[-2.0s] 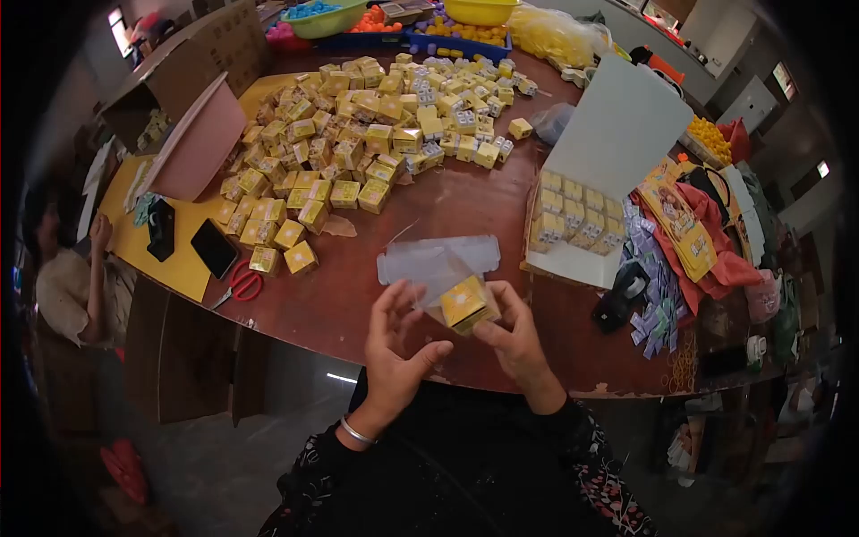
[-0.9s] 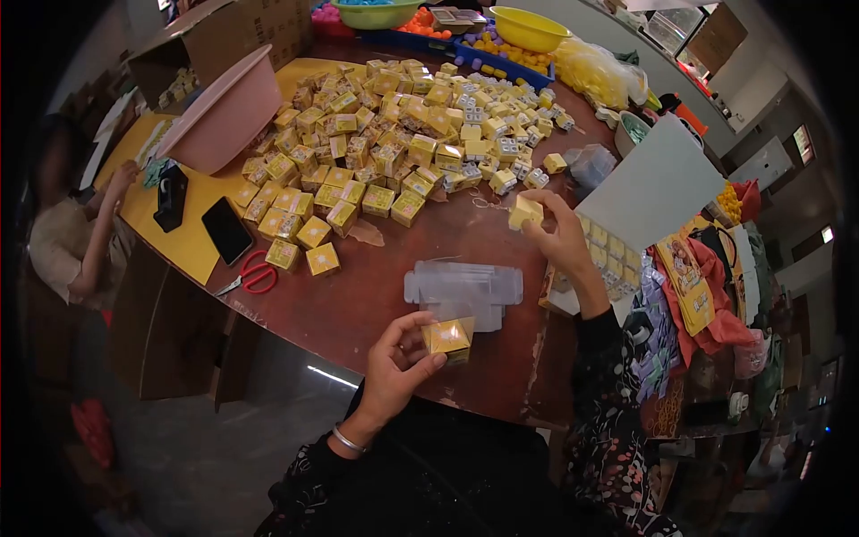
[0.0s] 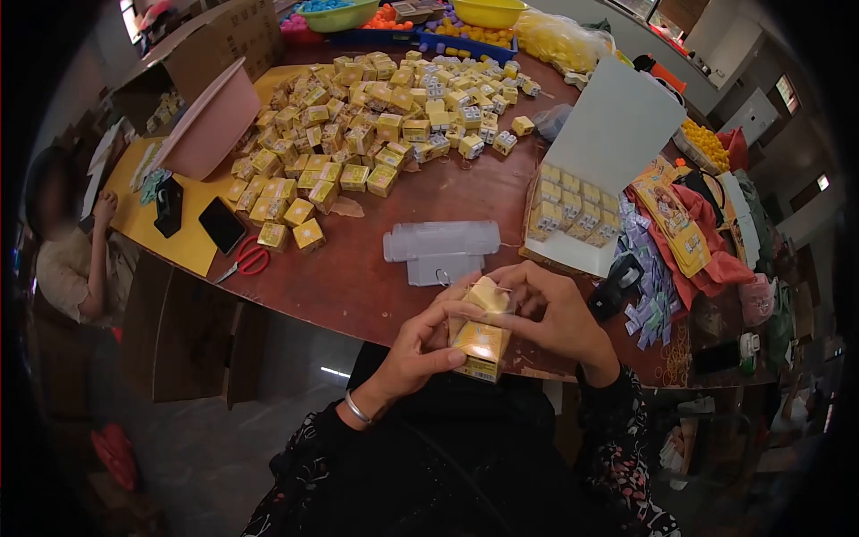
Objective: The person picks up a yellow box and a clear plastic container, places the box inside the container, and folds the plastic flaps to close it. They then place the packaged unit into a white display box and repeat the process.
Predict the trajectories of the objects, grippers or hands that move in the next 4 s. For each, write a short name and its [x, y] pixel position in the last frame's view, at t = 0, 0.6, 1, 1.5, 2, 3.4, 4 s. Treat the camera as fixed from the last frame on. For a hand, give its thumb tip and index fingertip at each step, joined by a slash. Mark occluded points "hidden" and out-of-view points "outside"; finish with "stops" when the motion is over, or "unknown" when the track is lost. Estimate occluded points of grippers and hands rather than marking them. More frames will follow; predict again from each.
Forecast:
clear plastic container with yellow box inside: [479, 345] [504, 356] [479, 334] [457, 316] [459, 330] [489, 327] [484, 340]
pale yellow keychain cube toy: [487, 298] [496, 279] [545, 261] [575, 253] [565, 318] [499, 305] [496, 318]
left hand: [462, 357]/[484, 311] [491, 387]/[502, 337] [466, 365]/[473, 308] [432, 320]/[454, 286] [425, 325]/[465, 298] [480, 341]/[465, 278] [472, 343]/[468, 308]
right hand: [498, 321]/[499, 282] [501, 303]/[505, 266] [542, 285]/[560, 250] [578, 282]/[570, 266] [573, 328]/[564, 295] [509, 324]/[507, 272] [498, 332]/[505, 315]

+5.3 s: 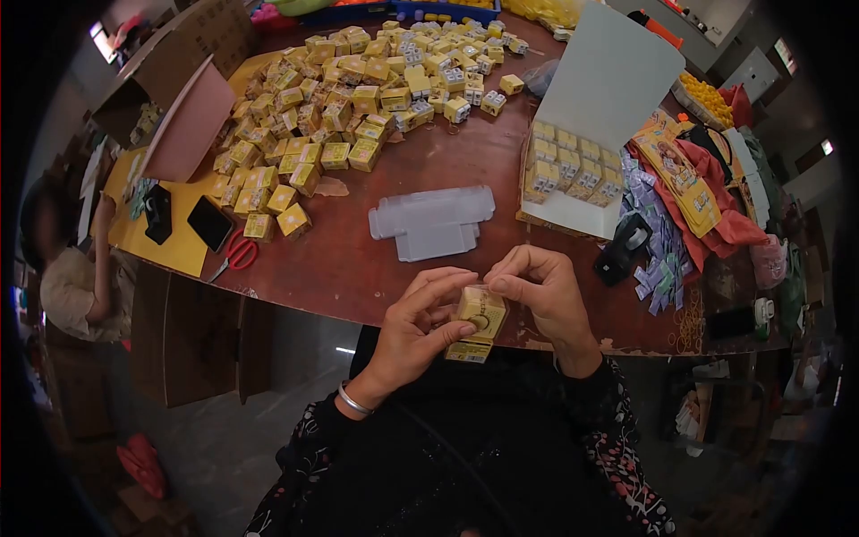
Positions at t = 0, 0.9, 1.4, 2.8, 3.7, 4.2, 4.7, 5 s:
clear plastic container with yellow box inside: [474, 330] [476, 330] [473, 318] [474, 316] [501, 309] [502, 310] [493, 295] [499, 285]
pale yellow keychain cube toy: [481, 311] [481, 309] [475, 301] [473, 295] [504, 294] [505, 295] [496, 284] [501, 280]
left hand: [472, 328]/[474, 276] [469, 319]/[470, 273] [462, 310]/[459, 276] [466, 313]/[461, 285] [484, 319]/[484, 292] [484, 317]/[486, 291] [479, 312]/[479, 287] [486, 317]/[493, 294]
right hand: [493, 283]/[497, 282] [483, 287]/[490, 285] [484, 305]/[482, 286] [487, 306]/[486, 287] [624, 265]/[621, 265] [619, 267]/[614, 269] [613, 278]/[612, 286] [536, 307]/[532, 300]

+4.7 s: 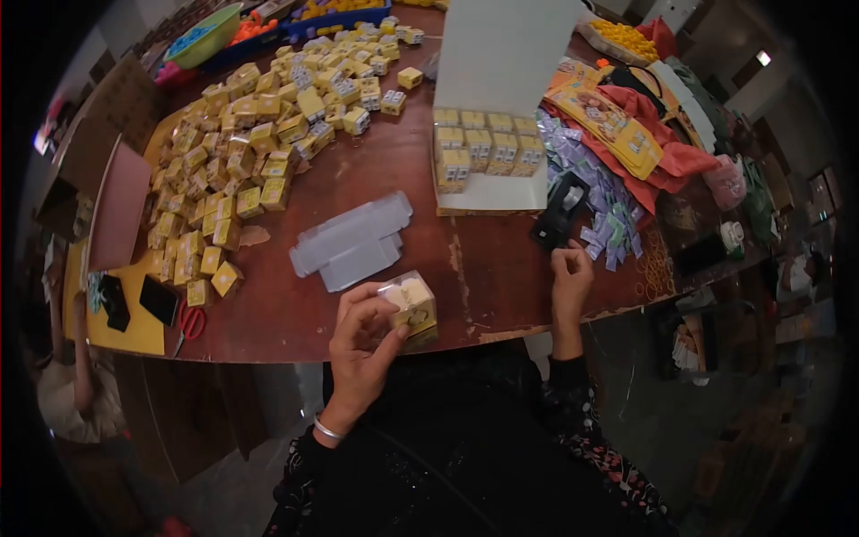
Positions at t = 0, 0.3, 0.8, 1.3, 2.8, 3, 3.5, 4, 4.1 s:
clear plastic container with yellow box inside: [412, 311] [421, 298] [418, 297] [419, 304] [415, 296] [421, 295] [495, 169] [486, 161] [482, 165]
pale yellow keychain cube toy: [411, 299] [418, 293] [414, 295] [418, 302] [429, 300] [437, 298] [494, 162] [480, 155] [479, 159]
left hand: [406, 330]/[396, 306] [414, 332]/[411, 311] [412, 332]/[412, 314] [413, 334]/[425, 327] [429, 347]/[435, 341] [438, 348]/[448, 343] [401, 326]/[411, 308] [335, 279]/[321, 249] [346, 257]/[331, 220]
right hand: [556, 248]/[558, 256] [460, 312]/[455, 306] [429, 315]/[428, 284] [440, 313]/[418, 277] [475, 266]/[444, 277] [447, 303]/[431, 296] [504, 183]/[500, 148] [483, 174]/[479, 140] [463, 195]/[457, 162]

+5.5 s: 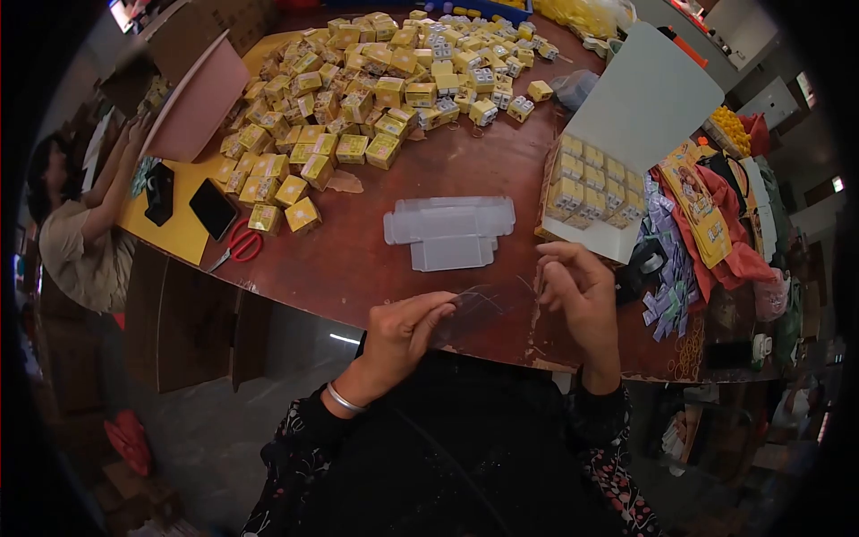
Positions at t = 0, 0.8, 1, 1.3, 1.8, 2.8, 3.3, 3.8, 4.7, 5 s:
clear plastic folding container: [472, 311] [332, 326] [323, 325] [339, 332] [462, 336] [469, 324] [467, 322] [464, 318] [476, 321] [479, 327]
small yellow printed box: [302, 216] [302, 216] [304, 224] [385, 235] [534, 288] [518, 299] [523, 308] [528, 293] [519, 299] [508, 314]
left hand: [451, 315]/[456, 291] [335, 364]/[325, 311] [328, 363]/[317, 311] [341, 362]/[332, 307] [446, 371]/[447, 314] [454, 355]/[451, 308] [452, 354]/[450, 307] [451, 352]/[445, 307] [478, 351]/[477, 300] [486, 355]/[482, 297]
right hand: [548, 266]/[541, 251] [310, 217]/[301, 194] [313, 237]/[291, 208] [386, 260]/[374, 211] [536, 314]/[541, 269] [530, 320]/[524, 271] [520, 340]/[529, 294] [524, 312]/[534, 289] [527, 322]/[538, 294] [518, 328]/[520, 303]

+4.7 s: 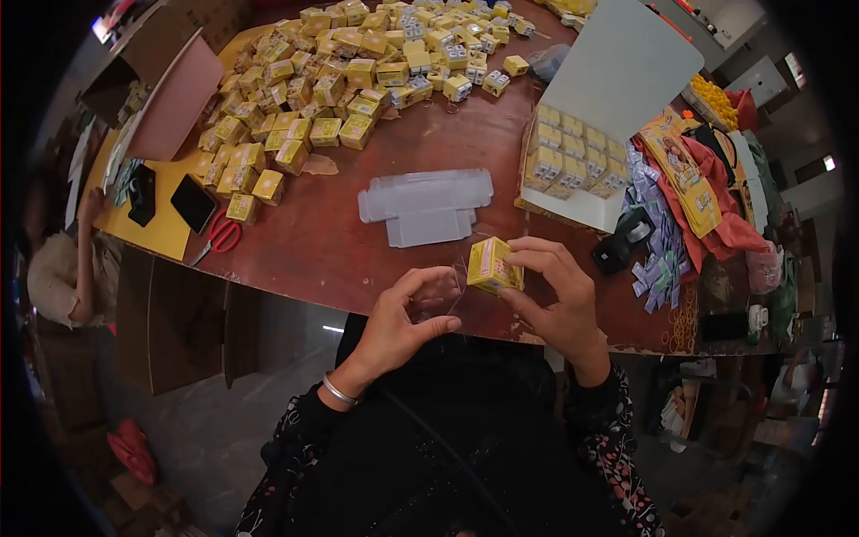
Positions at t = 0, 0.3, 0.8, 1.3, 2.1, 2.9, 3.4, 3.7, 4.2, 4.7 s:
clear plastic folding container: [452, 293] [456, 299] [473, 308] [477, 316] [477, 316] [490, 295] [488, 297] [487, 295] [481, 276] [475, 278]
small yellow printed box: [494, 266] [484, 282] [482, 297] [480, 309] [478, 314] [492, 295] [491, 297] [490, 295] [484, 275] [477, 277]
left hand: [458, 324]/[454, 272] [466, 328]/[459, 268] [472, 324]/[478, 278] [466, 320]/[468, 287] [470, 320]/[476, 286] [478, 314]/[477, 290] [479, 313]/[477, 290] [477, 312]/[476, 288] [478, 310]/[480, 291] [474, 314]/[476, 298]
right hand: [505, 291]/[514, 259] [496, 297]/[495, 270] [486, 313]/[489, 272] [486, 311]/[504, 303] [488, 302]/[490, 298] [627, 253]/[620, 256] [619, 260]/[613, 260] [612, 261]/[607, 266] [511, 308]/[508, 297] [492, 299]/[513, 269]

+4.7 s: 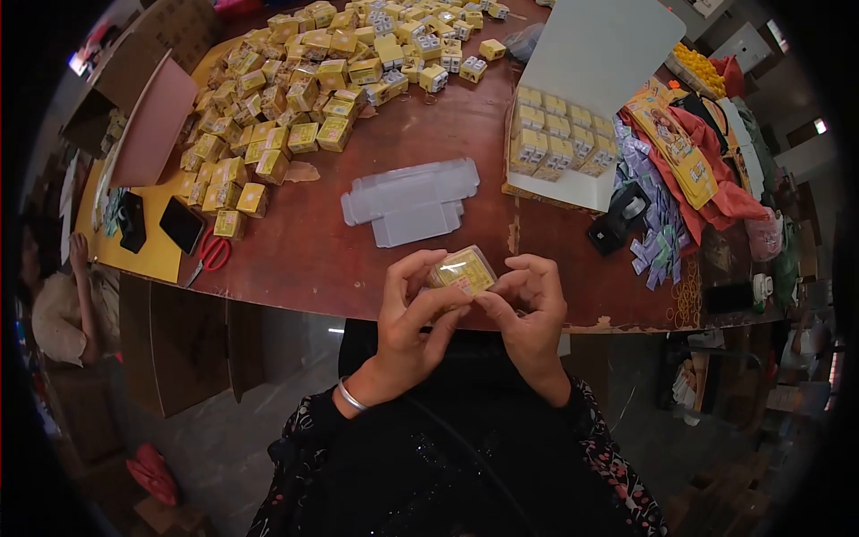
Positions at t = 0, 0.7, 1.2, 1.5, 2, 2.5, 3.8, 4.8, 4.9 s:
clear plastic folding container: [463, 274] [453, 278] [445, 248] [431, 256] [386, 244] [417, 266] [466, 301] [457, 326] [456, 325]
small yellow printed box: [464, 273] [474, 278] [442, 261] [425, 270] [384, 254] [413, 278] [459, 324] [458, 350] [457, 349]
pale yellow keychain cube toy: [434, 78] [434, 78] [434, 78] [434, 78] [427, 81] [490, 197] [467, 280] [455, 306] [456, 309]
left hand: [466, 311]/[465, 295] [465, 316]/[473, 301] [436, 294]/[411, 235] [428, 299]/[407, 253] [391, 277]/[367, 240] [417, 300]/[393, 258] [453, 334]/[435, 265] [444, 331]/[430, 293] [447, 330]/[434, 286]
right hand: [484, 294]/[503, 261] [489, 295]/[493, 246] [448, 311]/[435, 252] [468, 94]/[470, 82] [420, 82]/[431, 71] [467, 178]/[465, 190] [459, 247]/[463, 225] [460, 313]/[480, 289] [465, 309]/[479, 289]

